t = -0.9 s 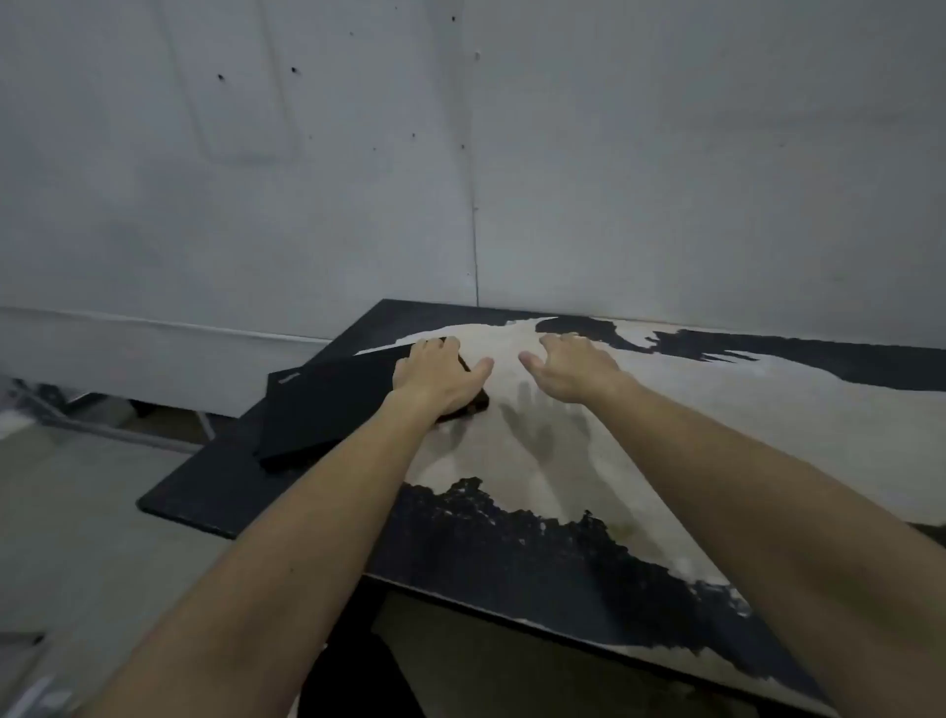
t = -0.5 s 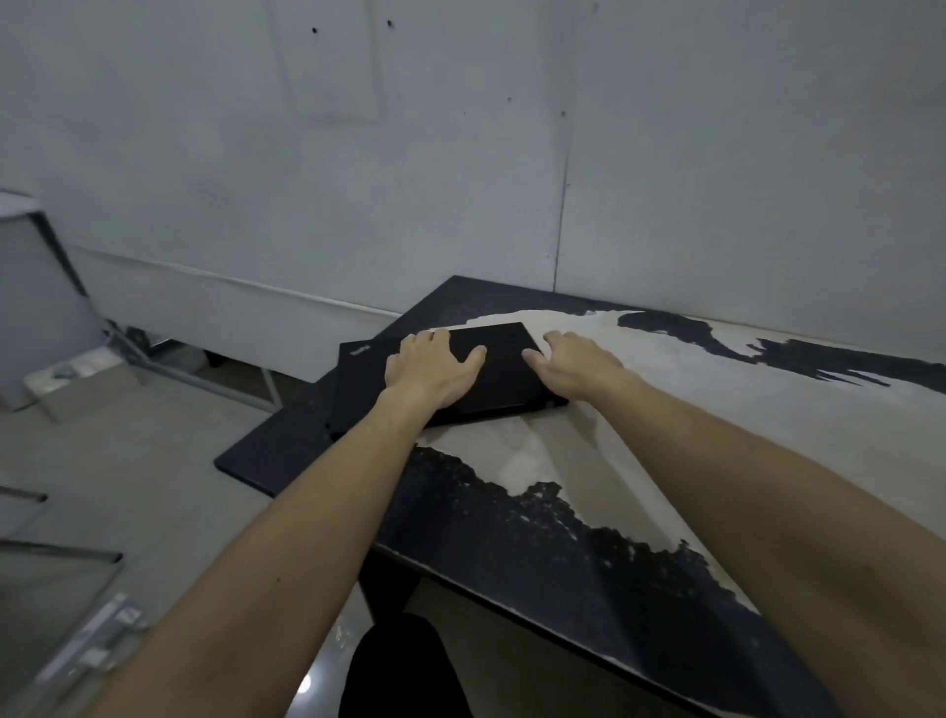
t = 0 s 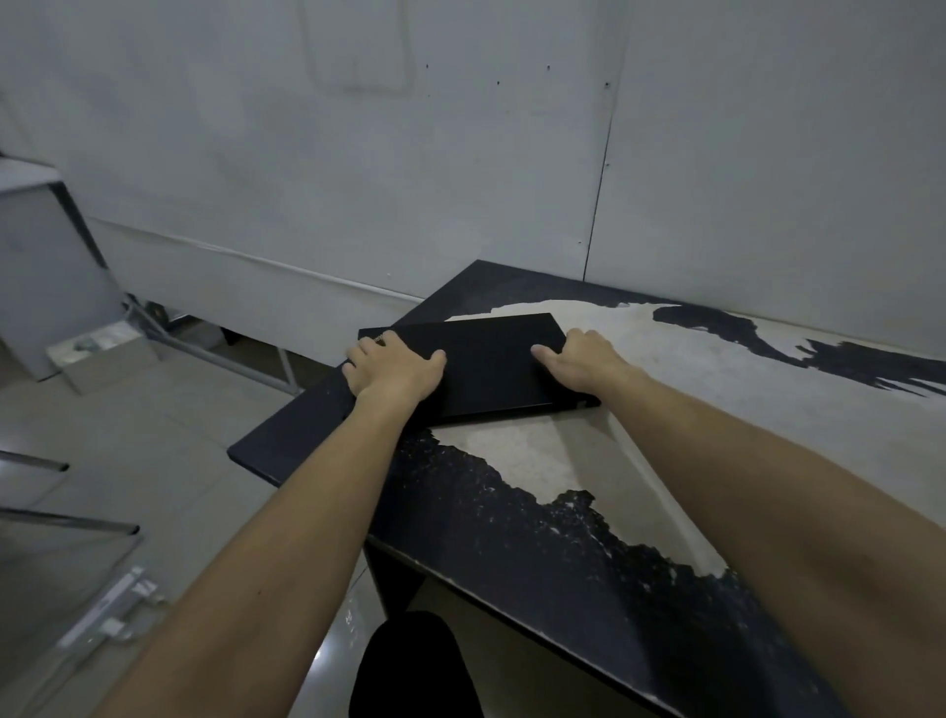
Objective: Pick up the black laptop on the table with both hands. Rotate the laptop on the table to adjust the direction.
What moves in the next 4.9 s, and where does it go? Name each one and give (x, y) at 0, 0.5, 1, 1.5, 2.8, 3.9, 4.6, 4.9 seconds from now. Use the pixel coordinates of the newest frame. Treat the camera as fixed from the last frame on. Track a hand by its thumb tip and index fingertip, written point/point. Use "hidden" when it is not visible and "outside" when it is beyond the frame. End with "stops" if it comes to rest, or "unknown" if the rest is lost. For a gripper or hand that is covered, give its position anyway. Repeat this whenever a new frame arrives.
black laptop: (470, 367) (469, 368) (485, 362) (585, 366) (781, 340) (853, 431) (876, 364) (850, 369)
left hand: (441, 353)/(382, 341) (443, 359)/(357, 352) (450, 349)/(370, 353) (534, 341)/(445, 335) (680, 318)/(651, 308) (724, 327)/(756, 345) (728, 346)/(714, 335) (694, 347)/(689, 338)
right hand: (536, 345)/(570, 347) (521, 346)/(558, 364) (525, 346)/(561, 356) (642, 350)/(647, 362) (826, 377)/(832, 386) (898, 360)/(858, 376) outside/(939, 372) outside

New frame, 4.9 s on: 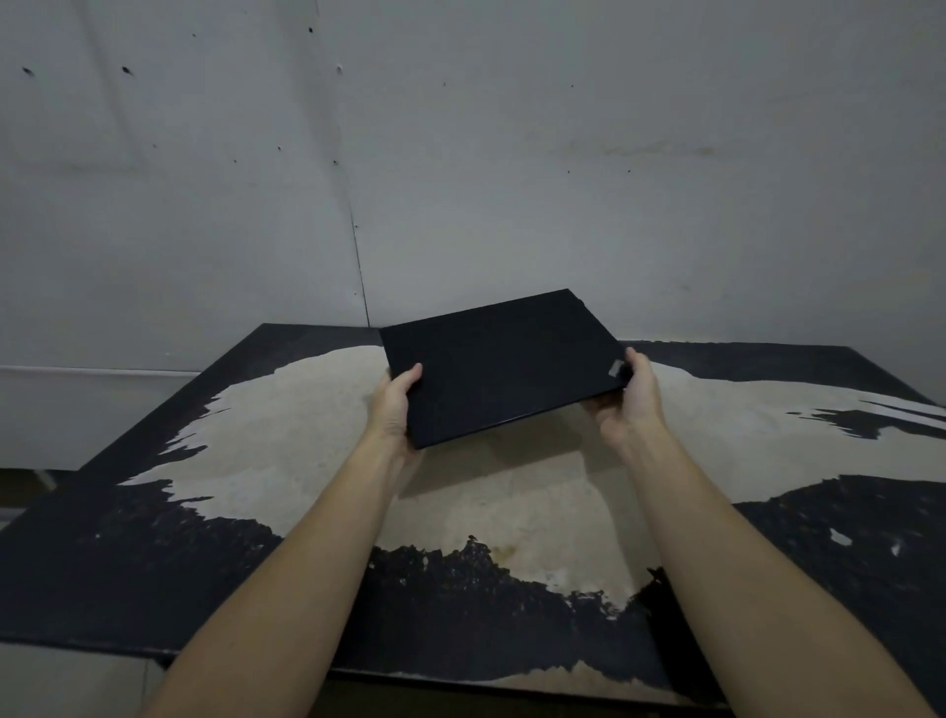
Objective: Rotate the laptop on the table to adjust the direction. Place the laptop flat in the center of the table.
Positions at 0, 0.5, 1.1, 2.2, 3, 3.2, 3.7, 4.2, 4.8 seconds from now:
black laptop: (504, 363) (510, 392) (515, 404) (528, 413) (528, 414) (529, 417) (532, 414) (536, 389) (534, 360)
left hand: (426, 368)/(427, 361) (429, 377)/(415, 368) (435, 390)/(427, 385) (453, 397)/(444, 391) (502, 431)/(481, 407) (520, 459)/(503, 424) (518, 455)/(508, 424) (519, 424)/(512, 397) (517, 391)/(512, 368)
right hand: (614, 353)/(597, 353) (587, 386)/(590, 405) (580, 396)/(599, 405) (592, 404)/(625, 421) (565, 423)/(597, 396) (549, 453)/(574, 411) (551, 456)/(570, 415) (553, 423)/(569, 390) (549, 389)/(557, 367)

